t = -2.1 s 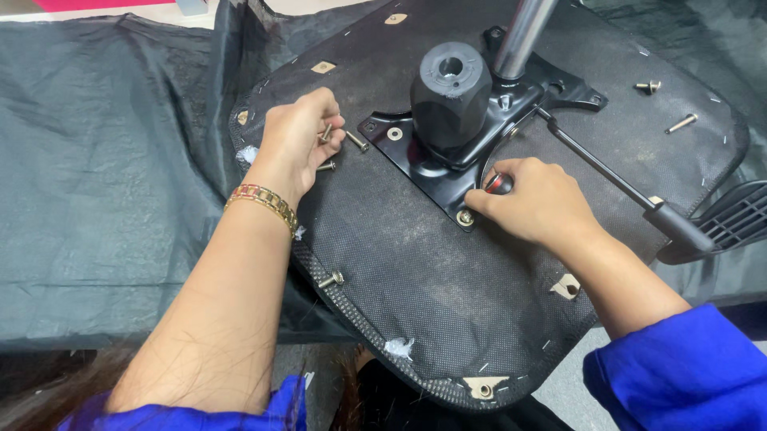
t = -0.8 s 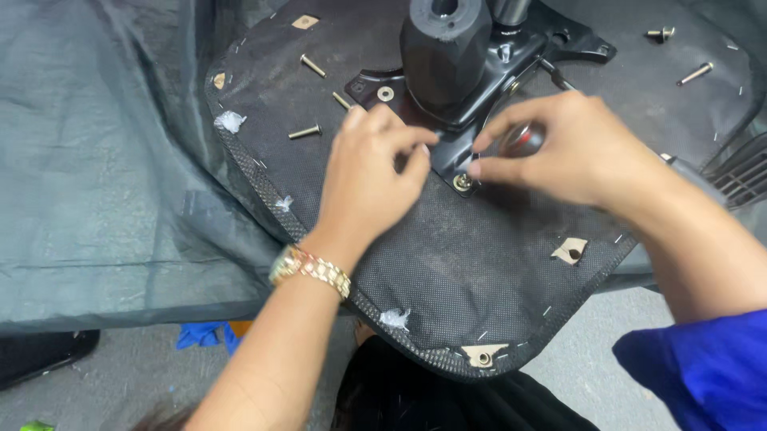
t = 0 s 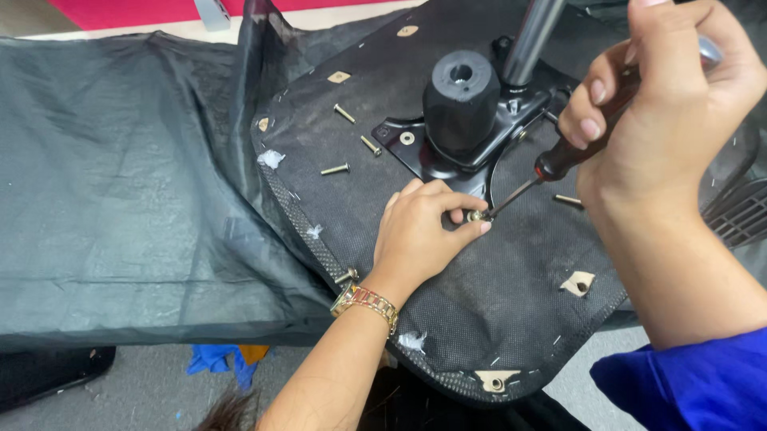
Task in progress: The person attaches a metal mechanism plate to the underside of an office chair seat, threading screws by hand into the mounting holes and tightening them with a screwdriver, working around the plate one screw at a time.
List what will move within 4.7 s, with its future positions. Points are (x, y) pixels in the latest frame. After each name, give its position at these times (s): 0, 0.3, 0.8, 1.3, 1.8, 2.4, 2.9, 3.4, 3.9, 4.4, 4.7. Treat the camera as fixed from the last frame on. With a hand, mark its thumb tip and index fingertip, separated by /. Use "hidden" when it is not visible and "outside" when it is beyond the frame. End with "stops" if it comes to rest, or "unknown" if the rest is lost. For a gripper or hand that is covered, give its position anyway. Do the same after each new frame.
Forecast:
screwdriver with dark red and black handle: (590, 134) (572, 139) (571, 139) (520, 145) (532, 123) (516, 115) (517, 120) (525, 136) (526, 134) (523, 139) (521, 127)
right hand: (651, 3)/(648, 67) (649, 33)/(625, 84) (636, 6)/(629, 72) (519, 28)/(534, 60) (494, 76)/(557, 15) (518, 49)/(507, 11) (523, 51)/(513, 23) (522, 65)/(529, 34) (536, 50)/(545, 24) (535, 46)/(535, 35) (560, 25)/(529, 33)

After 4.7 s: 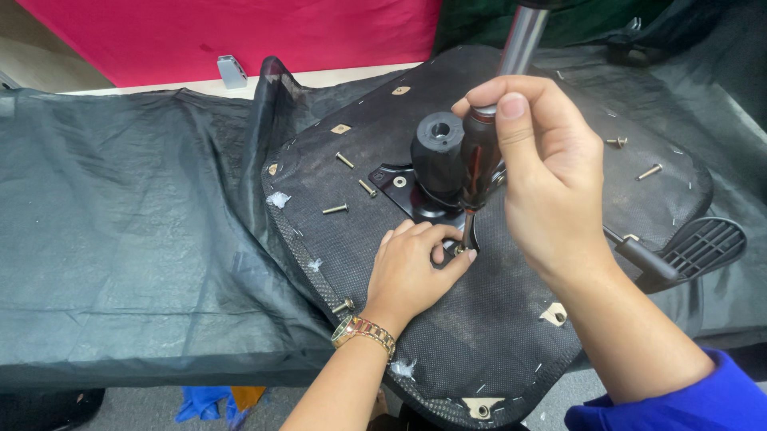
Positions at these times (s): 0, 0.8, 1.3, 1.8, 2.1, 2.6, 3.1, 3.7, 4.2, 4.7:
screwdriver with dark red and black handle: (477, 175) (565, 128) (486, 222) (473, 224) (475, 226) (474, 225) (473, 224) (484, 219) (483, 218) (481, 193)
brass screw with washer: (461, 250) (455, 248) (452, 248) (446, 248) stops
left hand: (472, 259)/(458, 247) (462, 253)/(449, 247) (465, 256)/(452, 247) (456, 255)/(445, 248) (455, 256)/(444, 247) (416, 211)/(396, 184) (428, 235)/(411, 178) (401, 208)/(401, 205) (381, 196)/(384, 182) (349, 142)/(346, 133)
right hand: (499, 101)/(480, 104) (584, 22)/(583, 21) (461, 226)/(476, 229) (455, 235)/(473, 232) (456, 237)/(472, 235) (458, 222)/(472, 221) (456, 229)/(473, 227) (448, 227)/(464, 232) (448, 226)/(469, 234) (455, 198)/(472, 203)

